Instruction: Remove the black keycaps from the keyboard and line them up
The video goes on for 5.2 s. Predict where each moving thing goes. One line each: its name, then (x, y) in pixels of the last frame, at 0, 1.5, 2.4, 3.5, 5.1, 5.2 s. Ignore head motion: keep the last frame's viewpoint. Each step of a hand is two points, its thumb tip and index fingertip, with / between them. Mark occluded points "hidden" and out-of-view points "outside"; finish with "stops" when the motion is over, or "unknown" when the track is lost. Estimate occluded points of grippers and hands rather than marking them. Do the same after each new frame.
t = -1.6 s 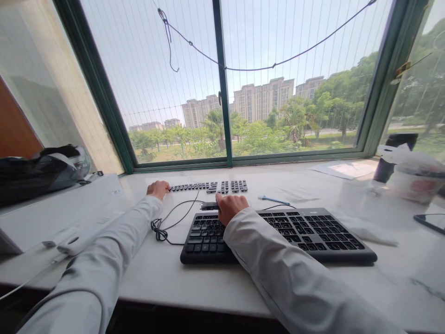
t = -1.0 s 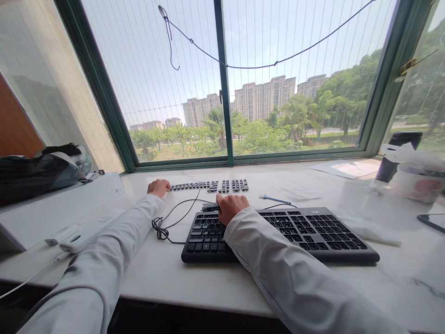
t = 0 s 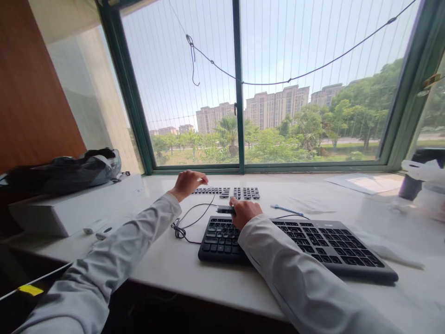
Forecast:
dark keycap puller: (227, 210) (228, 201) (223, 197) (222, 202) (242, 189) (239, 188)
left hand: (205, 182)/(206, 182) (222, 227)/(221, 225) (215, 234)/(219, 227) (217, 229)/(218, 229) (217, 242)/(224, 236) (218, 232)/(224, 226)
right hand: (234, 214)/(231, 206) (214, 200)/(222, 207) (209, 197)/(215, 209) (212, 202)/(215, 214) (229, 186)/(232, 199) (227, 186)/(230, 198)

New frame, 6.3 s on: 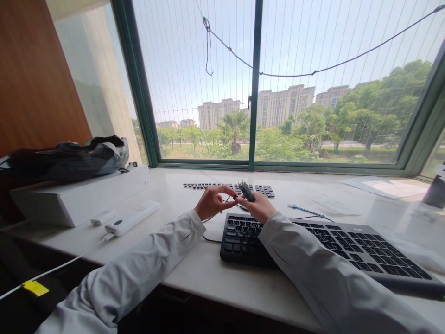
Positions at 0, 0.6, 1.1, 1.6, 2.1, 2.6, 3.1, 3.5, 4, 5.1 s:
dark keycap puller: (248, 193) (247, 192) (237, 204) (234, 208) (234, 211) (234, 212) (237, 202) (261, 185) (245, 194) (242, 194)
black keycap: (235, 199) (235, 197) (213, 183) (186, 186) (189, 185) (189, 186) hidden hidden hidden hidden
left hand: (238, 202)/(236, 197) (237, 201)/(235, 196) (214, 186)/(212, 182) (185, 189)/(186, 187) (188, 188)/(189, 187) (189, 187)/(190, 186) (197, 176)/(197, 175) (235, 198)/(231, 203) (233, 222)/(231, 221) (231, 223)/(229, 223)
right hand: (236, 198)/(237, 203) (238, 198)/(238, 202) (244, 208)/(240, 204) (243, 213)/(241, 208) (243, 214)/(241, 209) (243, 213)/(241, 209) (245, 203)/(241, 200) (244, 181)/(242, 191) (231, 192)/(234, 197) (226, 194)/(231, 200)

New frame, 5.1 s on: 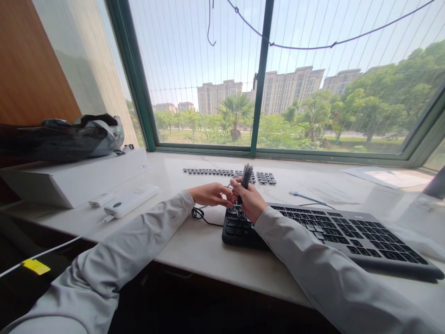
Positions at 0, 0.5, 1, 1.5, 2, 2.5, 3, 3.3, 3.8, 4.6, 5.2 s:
dark keycap puller: (245, 180) (241, 179) (238, 183) (235, 188) (233, 190) (229, 192) (246, 179) (250, 180) (236, 185) (233, 188) (240, 182)
left hand: (233, 209)/(230, 208) (231, 211)/(230, 210) (232, 216)/(239, 190) (230, 215)/(229, 205) (228, 215)/(224, 209) (228, 213)/(227, 209) (231, 215)/(232, 210) (234, 213)/(232, 210) (231, 222)/(234, 205) (228, 218)/(231, 209) unknown
right hand: (229, 180)/(234, 185) (227, 178)/(228, 185) (222, 183)/(225, 192) (221, 188)/(224, 196) (220, 191)/(223, 198) (216, 194)/(222, 199) (230, 176)/(232, 186) (234, 174)/(235, 184) (221, 185)/(224, 196) (221, 189)/(225, 198) (224, 183)/(227, 193)

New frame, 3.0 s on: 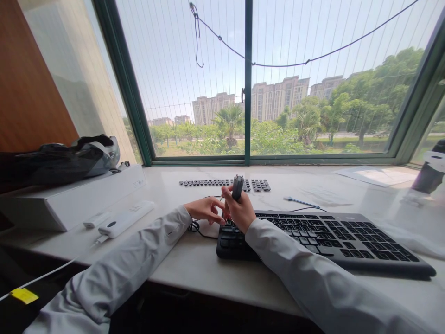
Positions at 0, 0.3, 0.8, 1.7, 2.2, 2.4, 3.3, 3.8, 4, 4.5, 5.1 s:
dark keycap puller: (237, 188) (241, 189) (227, 195) (225, 198) (232, 192) (228, 196) (231, 193) (234, 188) (239, 183) (235, 192) (233, 195)
black keycap: hidden hidden hidden hidden hidden hidden hidden hidden (229, 222) (225, 196) (222, 195)
right hand: (222, 188)/(224, 196) (225, 185)/(228, 195) (212, 197)/(217, 207) (213, 200)/(218, 209) (216, 194)/(220, 204) (214, 198)/(218, 206) (216, 194)/(221, 204) (217, 189)/(222, 198) (224, 183)/(226, 192) (226, 199)/(228, 201) (225, 201)/(227, 198)

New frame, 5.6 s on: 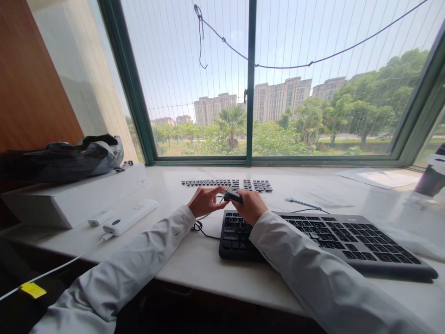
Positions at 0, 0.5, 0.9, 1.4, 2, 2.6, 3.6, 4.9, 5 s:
dark keycap puller: (234, 197) (234, 196) (225, 211) (225, 215) (224, 214) (224, 215) (284, 175) (311, 182) (314, 180)
black keycap: (225, 195) (223, 190) (188, 183) (180, 185) (182, 183) (182, 183) hidden hidden hidden
left hand: (227, 202)/(228, 192) (223, 194)/(224, 190) (189, 185)/(190, 183) (181, 187)/(178, 185) (182, 186)/(182, 185) (183, 185)/(184, 181) (239, 186)/(242, 187) (274, 195)/(271, 207) (270, 196)/(265, 206)
right hand: (233, 199)/(233, 202) (237, 198)/(236, 200) (232, 211)/(230, 209) (233, 213)/(233, 210) (234, 214)/(233, 211) (231, 212)/(233, 212) (269, 164)/(265, 177) (304, 163)/(300, 182) (305, 162)/(302, 180)

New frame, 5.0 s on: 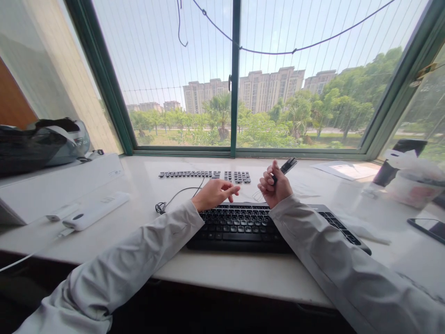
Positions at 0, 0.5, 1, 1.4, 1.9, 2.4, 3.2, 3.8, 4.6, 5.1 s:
dark keycap puller: (280, 173) (297, 168) (302, 184) (299, 187) (297, 188) (290, 189) (291, 187) (293, 185) (290, 188) (289, 187)
left hand: (241, 188)/(238, 197) (245, 210)/(243, 211) (264, 231)/(268, 221) (267, 238)/(276, 228) stops
right hand: (273, 155)/(271, 172) (277, 165)/(289, 181) (284, 178)/(290, 195) (280, 181)/(288, 197) (277, 183)/(286, 199) (272, 186)/(279, 201) (272, 184)/(282, 198) (273, 184)/(284, 196) (272, 185)/(282, 201) (271, 185)/(282, 200)

